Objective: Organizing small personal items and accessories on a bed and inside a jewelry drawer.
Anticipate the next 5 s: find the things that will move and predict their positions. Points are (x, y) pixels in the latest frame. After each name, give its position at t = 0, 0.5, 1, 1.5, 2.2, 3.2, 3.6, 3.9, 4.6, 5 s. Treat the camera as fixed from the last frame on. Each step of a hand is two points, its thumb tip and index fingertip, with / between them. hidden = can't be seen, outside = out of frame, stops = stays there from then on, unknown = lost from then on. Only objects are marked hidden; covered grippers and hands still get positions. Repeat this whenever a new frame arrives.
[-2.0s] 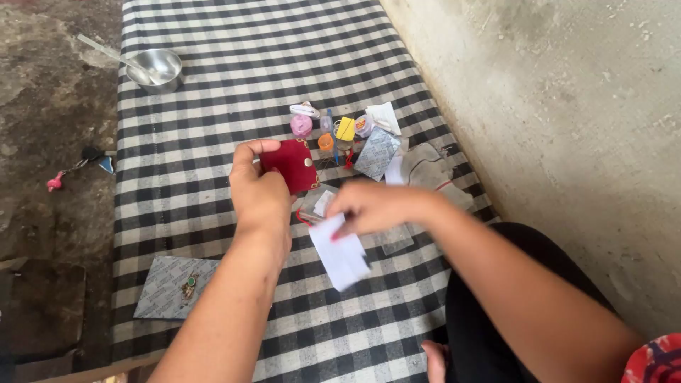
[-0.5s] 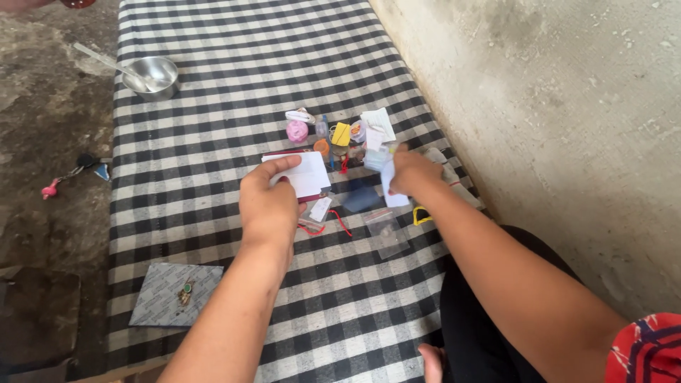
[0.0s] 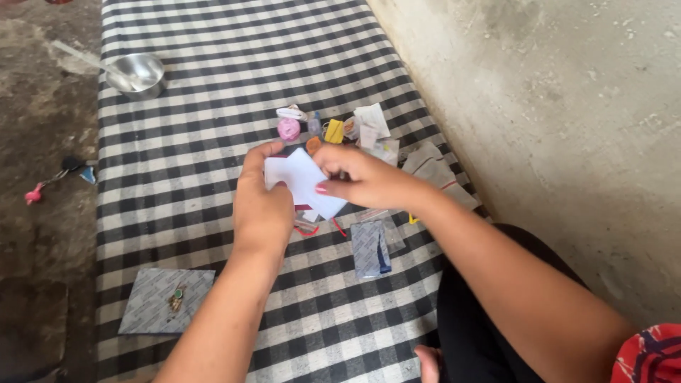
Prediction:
dark red jewelry card: (302, 207) (315, 218) (276, 171) hidden hidden hidden hidden hidden hidden hidden
white paper slip: (279, 173) (281, 165) (284, 158) (258, 155) hidden hidden hidden hidden hidden hidden
white folded paper: (315, 185) (316, 192) (308, 172) (288, 179) (301, 183) (329, 211) (310, 199) (244, 145) stops
small grey and blue patterned packet: (369, 250) (369, 250) (369, 250) (369, 251) (340, 219) (313, 202) (289, 184) (276, 170) stops
clear zip bag with white label: (306, 220) (306, 220) (306, 220) (306, 220) (306, 220) (306, 220) (306, 220) (306, 220) (315, 157) (346, 144)
red string: (334, 223) (334, 223) (334, 223) (334, 223) (334, 223) (334, 223) (334, 223) (334, 223) (321, 199) (363, 219)
left hand: (280, 192)/(283, 145) (293, 190)/(296, 153) (286, 179)/(269, 151) (270, 179)/(280, 158) (281, 195)/(288, 158) (312, 201)/(288, 147) (275, 191)/(282, 160) (261, 181)/(263, 149) stops
right hand: (323, 191)/(315, 171) (325, 198)/(319, 183) (309, 177)/(302, 167) (368, 252)/(350, 217) (345, 202)/(340, 198) (307, 185)/(293, 153) (349, 162)/(343, 153) (315, 214)/(298, 196) (324, 156)/(323, 156) (355, 146)/(355, 89)

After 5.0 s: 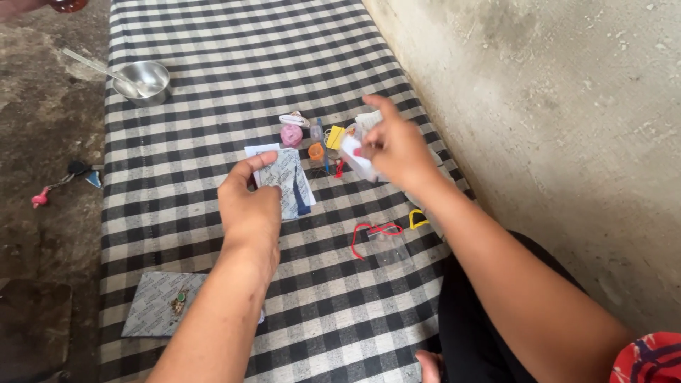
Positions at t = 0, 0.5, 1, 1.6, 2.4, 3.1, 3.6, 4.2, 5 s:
white folded paper: (259, 152) (264, 150) (269, 148) (250, 145) (244, 144) hidden hidden hidden hidden
small grey and blue patterned packet: (287, 184) (311, 201) (313, 200) (300, 190) (296, 189) (316, 192) (330, 194) (334, 189) (309, 166)
clear zip bag with white label: (359, 157) (304, 169) (298, 172) (275, 166) (266, 164) hidden hidden hidden hidden
pale blue square plastic box: hidden hidden (369, 162) (343, 209) (332, 257) stops
translucent packet with yellow dot: (394, 161) (394, 161) hidden hidden (367, 184) (318, 192) (323, 176) (314, 172) (283, 153)
small white paper packet: (375, 143) (375, 143) (366, 136) (335, 190) (321, 211) stops
left hand: (275, 193)/(275, 156) (292, 168)/(284, 145) (283, 190)/(296, 156) (274, 173)/(276, 146) (269, 176)/(270, 147) (297, 191)/(304, 158) (311, 163)/(308, 149) (306, 170)/(306, 155) (274, 162)/(273, 131)
right hand: (363, 156)/(363, 100) (311, 170)/(310, 155) (371, 157)/(364, 138) (370, 220)/(327, 187) (375, 186)/(380, 166) (322, 169)/(316, 165) (314, 156)/(312, 152) (317, 151)/(315, 149) (364, 145)/(359, 120)

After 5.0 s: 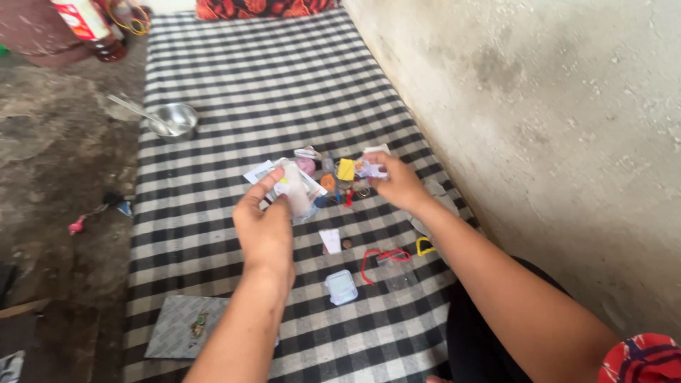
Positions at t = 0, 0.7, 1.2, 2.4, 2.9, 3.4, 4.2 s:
translucent packet with yellow dot: (293, 191) (292, 190) (288, 185) (287, 184) (303, 208) (297, 196) (313, 203)
white folded receipt: (377, 152) (377, 152) (377, 152) (355, 200) (312, 185) (328, 189) (336, 210)
small round purple container: (373, 170) (355, 225) stops
left hand: (284, 199)/(284, 171) (285, 201)/(280, 169) (283, 198)/(274, 163) (278, 190)/(271, 163) (292, 201)/(290, 171) (290, 207)/(277, 173) (299, 211)/(303, 189)
right hand: (368, 179)/(363, 156) (365, 204)/(347, 181) (371, 201)/(354, 180) (362, 200)/(359, 182) (318, 193)/(312, 133) (329, 185)/(331, 142) (321, 193)/(322, 189)

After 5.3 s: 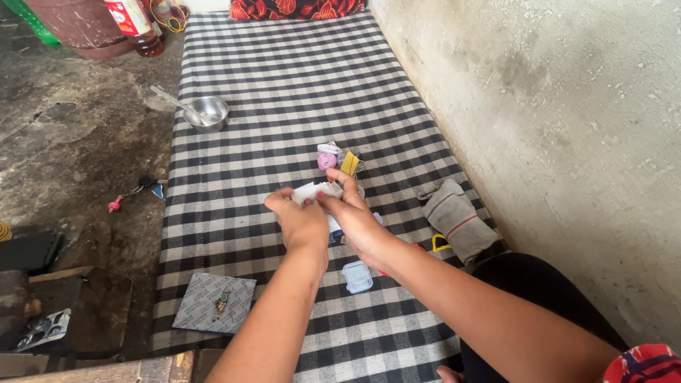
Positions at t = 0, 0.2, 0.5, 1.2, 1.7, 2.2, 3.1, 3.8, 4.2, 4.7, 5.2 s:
small grey and blue patterned packet: (336, 235) (334, 234) (337, 244) (300, 341) outside outside hidden hidden hidden hidden hidden
translucent packet with yellow dot: (317, 194) (314, 190) (328, 211) (296, 291) outside outside hidden outside outside outside outside
left hand: (310, 202)/(291, 193) (312, 189)/(291, 184) (323, 207)/(300, 187) (279, 280)/(289, 241) outside outside outside outside outside outside outside
right hand: (323, 192)/(325, 171) (327, 184)/(328, 162) (334, 193)/(324, 166) (308, 281)/(280, 251) outside outside outside outside outside outside outside

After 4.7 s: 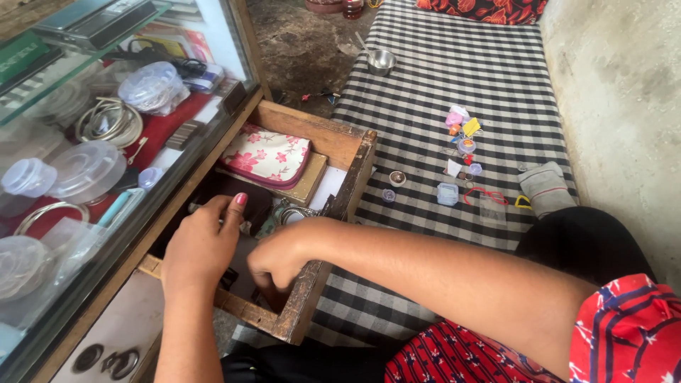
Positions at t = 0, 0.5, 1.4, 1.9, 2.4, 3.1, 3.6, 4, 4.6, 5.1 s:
pale blue square plastic box: (447, 194) (447, 194) (447, 194) (447, 194) (447, 194) (447, 194) (447, 194) (447, 194) (463, 142) (451, 125)
round clear container with orange label: (467, 146) (467, 146) (467, 146) (469, 147) (470, 148) (469, 123) (449, 137) (452, 135) (459, 132) (458, 123)
left hand: (241, 198)/(234, 207) (247, 202)/(239, 205) (396, 112)/(394, 121) (444, 122)/(456, 113) (459, 135)/(474, 125) (470, 114)/(469, 102) (458, 129)/(448, 126) (459, 127)/(456, 124) (463, 126)/(461, 133) (465, 115)/(460, 127)
right hand: (289, 279)/(289, 275) (272, 279)/(262, 286) (394, 162)/(389, 155) (475, 131)/(467, 115) (468, 156)/(466, 138) (473, 129)/(473, 115) (492, 150)/(482, 133) (473, 187)/(472, 172) (451, 145)/(463, 131) (457, 130)/(471, 110)

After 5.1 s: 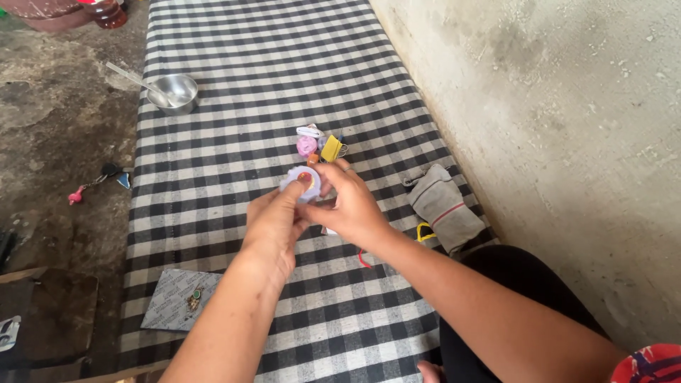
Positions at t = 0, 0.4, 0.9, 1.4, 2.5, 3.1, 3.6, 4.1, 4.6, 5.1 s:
pale blue square plastic box: (295, 189) (266, 179) (273, 171) (276, 170) (274, 164) (260, 159) (256, 161) (250, 156) stops
round clear container with orange label: (303, 181) (276, 168) (278, 162) (281, 160) (276, 155) (264, 151) (258, 151) (254, 149) stops
yellow card: (331, 148) (331, 148) (331, 148) (331, 148) (321, 163) (308, 230) stops
round pink box: (306, 145) (306, 145) (306, 145) (306, 145) (306, 145) (306, 145) (306, 145) (291, 158) (285, 156) (297, 214)
thin blue stick: (317, 174) (317, 174) (317, 174) (317, 174) (317, 187) (293, 170) (293, 170) (293, 170) (293, 170) (330, 224)
small clear round container: (322, 140) (322, 140) (322, 140) (322, 140) (322, 140) (322, 140) (313, 154) (304, 166) hidden hidden
small red keychain: hidden hidden (344, 203) hidden (354, 216) stops
left hand: (303, 179)/(308, 187) (281, 163)/(279, 175) (284, 161)/(286, 163) (285, 160)/(290, 163) (279, 155)/(285, 159) (266, 150)/(266, 161) (262, 149)/(268, 157) (257, 150)/(263, 150) stops
right hand: (302, 208)/(309, 169) (329, 208)/(325, 193) (346, 209)/(324, 192) (327, 194)/(326, 177) (345, 184)/(325, 167) (340, 200)/(308, 198) (317, 174)/(320, 133) (320, 189)/(307, 154) (295, 164)/(300, 115) (289, 207)/(285, 206)

